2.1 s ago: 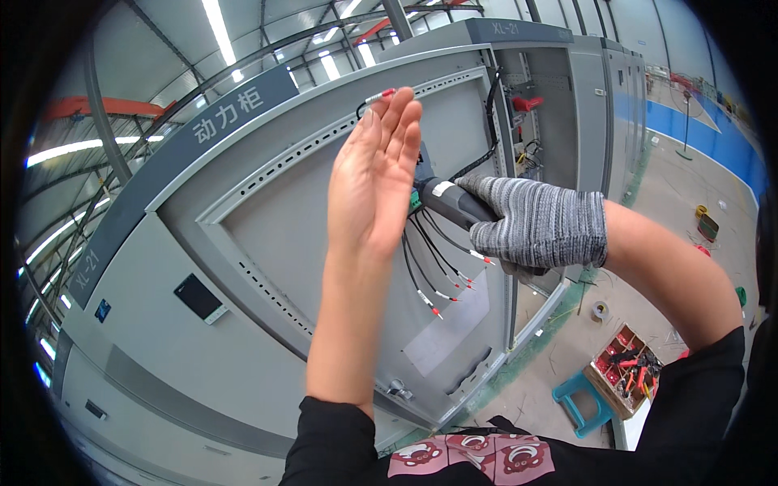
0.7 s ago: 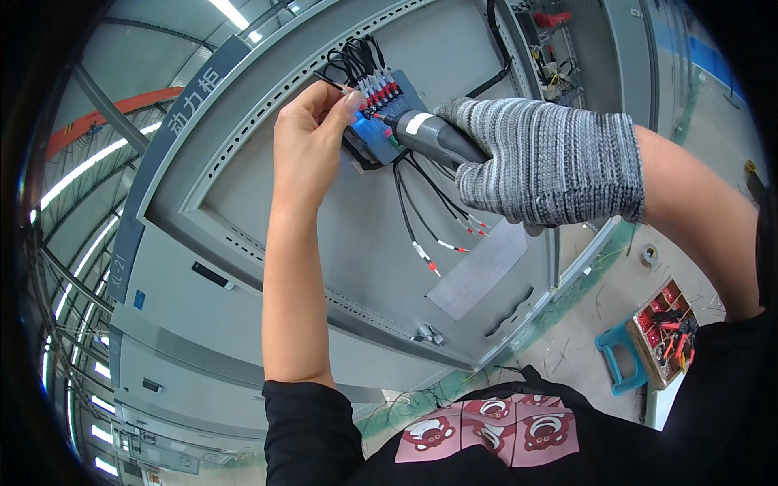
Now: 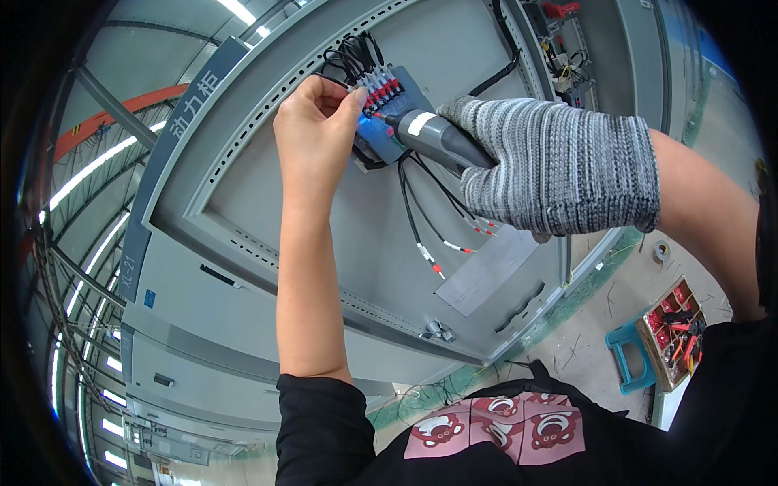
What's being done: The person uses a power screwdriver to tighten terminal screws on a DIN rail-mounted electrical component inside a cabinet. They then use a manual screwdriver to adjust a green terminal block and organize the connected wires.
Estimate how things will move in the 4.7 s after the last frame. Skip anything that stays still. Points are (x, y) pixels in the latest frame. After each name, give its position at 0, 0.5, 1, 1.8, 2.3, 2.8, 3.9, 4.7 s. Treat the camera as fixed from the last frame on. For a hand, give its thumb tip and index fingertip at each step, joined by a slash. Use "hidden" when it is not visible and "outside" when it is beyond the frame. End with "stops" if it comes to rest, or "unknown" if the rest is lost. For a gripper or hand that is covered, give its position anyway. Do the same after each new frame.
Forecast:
grey and black power screwdriver: (456, 146) (459, 148) (463, 145) (471, 148) (472, 155) (473, 155) (464, 147) (421, 142)
black wire with red terminal: (340, 81) (360, 92) (364, 90) (367, 100) stops
left hand: (362, 93)/(349, 103) (346, 92)/(355, 83) (334, 89)/(349, 84) (348, 97)/(357, 92) (349, 99)/(356, 92) (354, 99)/(355, 91) (351, 103)/(355, 98) (361, 96)/(353, 93)
right hand: (462, 184)/(452, 135) (474, 185)/(466, 131) (480, 186)/(476, 119) (471, 178)/(479, 128) (503, 193)/(481, 139) (498, 195)/(474, 138) (482, 188)/(453, 129) (405, 166)/(446, 146)

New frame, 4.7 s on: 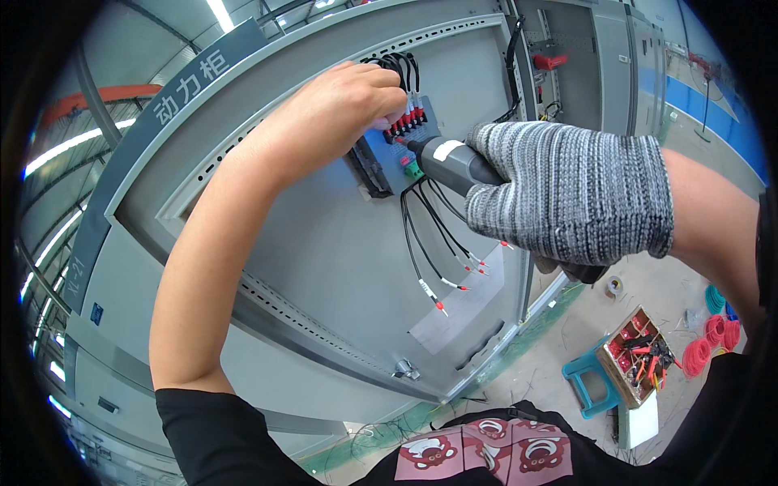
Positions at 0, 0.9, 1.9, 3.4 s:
grey and black power screwdriver: (472, 174) (430, 174) (480, 195) (474, 166)
black wire with red terminal: (387, 128) (377, 126) (379, 113) (379, 116)
left hand: (382, 117)/(376, 112) (380, 118)/(371, 113) (368, 110)/(375, 100) (371, 108)/(374, 99)
right hand: (465, 195)/(486, 181) (427, 206)/(453, 205) (466, 226)/(466, 192) (478, 213)/(484, 175)

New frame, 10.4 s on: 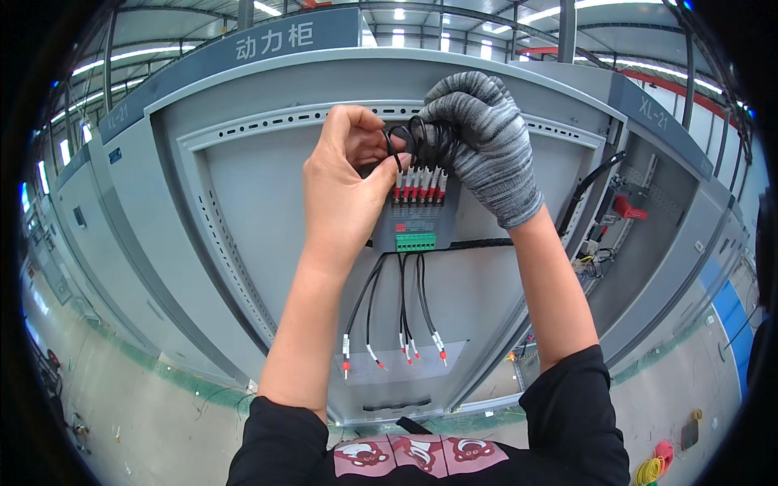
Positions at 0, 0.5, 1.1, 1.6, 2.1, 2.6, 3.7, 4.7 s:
black wire with red terminal: (396, 159) (398, 161) (406, 157) (397, 157) (400, 157) (403, 156) (402, 158) (402, 142)
left hand: (397, 157)/(381, 127) (379, 182)/(391, 165) (399, 205)/(398, 168) (410, 193)/(392, 172) (409, 194)/(404, 167) (410, 194)/(407, 146) (375, 189)/(383, 165) (424, 159)/(395, 159)
right hand: (425, 136)/(433, 114) (431, 141)/(440, 119) (433, 132)/(438, 108) (456, 141)/(465, 121) (467, 154)/(471, 140) (454, 181)/(448, 154) (450, 158)/(453, 149) (430, 142)/(439, 137)

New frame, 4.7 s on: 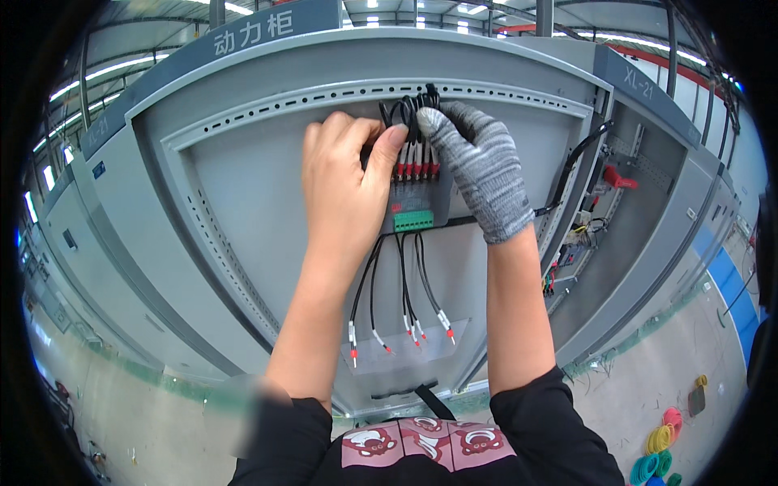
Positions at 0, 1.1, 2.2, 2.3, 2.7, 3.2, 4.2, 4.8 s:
black wire with red terminal: (388, 120) (382, 130) (395, 148) (396, 152) (404, 162) stops
bundle of looped black wires: (417, 109) (412, 106) (423, 111) (424, 112) (428, 120) stops
left hand: (411, 135)/(381, 139) (413, 137)/(388, 112) (403, 111)/(388, 97) (400, 111)/(385, 97) (344, 246)/(334, 229) (378, 376)/(379, 376) (400, 231)/(407, 205) (410, 230)/(413, 216)
right hand: (416, 118)/(423, 114) (407, 114)/(424, 108) (390, 132)/(403, 111) (387, 131)/(399, 109) (479, 222)/(483, 202) (469, 395)/(468, 391) (428, 218)/(437, 210) (434, 209)/(440, 203)

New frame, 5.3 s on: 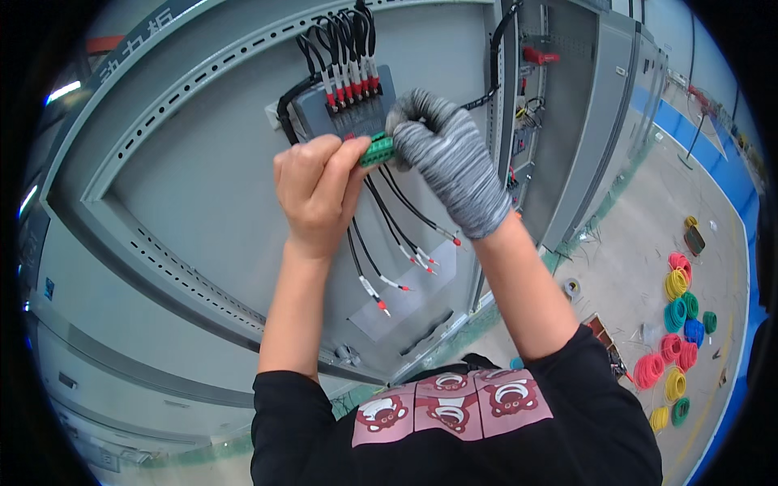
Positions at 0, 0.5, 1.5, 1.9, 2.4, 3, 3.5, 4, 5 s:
green terminal block: (378, 149) (480, 220) (569, 310) (591, 320) (574, 332) (576, 339) (591, 330) (563, 342) (554, 353)
manual screwdriver with dark blue handle: hidden hidden hidden hidden (567, 403) (565, 402) (604, 350) (600, 329) (593, 332)
left hand: (372, 164)/(363, 147) (400, 251)/(401, 239) (548, 317)/(541, 297) (577, 326)/(570, 313) (566, 341)/(555, 328) (566, 356)/(562, 334) (584, 354)/(582, 323) (561, 364)/(554, 328) (552, 374)/(549, 340)
right hand: (394, 123)/(386, 127) (501, 229)/(489, 203) (557, 323)/(555, 318) (563, 356)/(560, 354) (568, 400)/(576, 395) (564, 412)/(568, 410) (616, 362)/(611, 356) (623, 323)/(615, 319) (617, 318)/(606, 324)

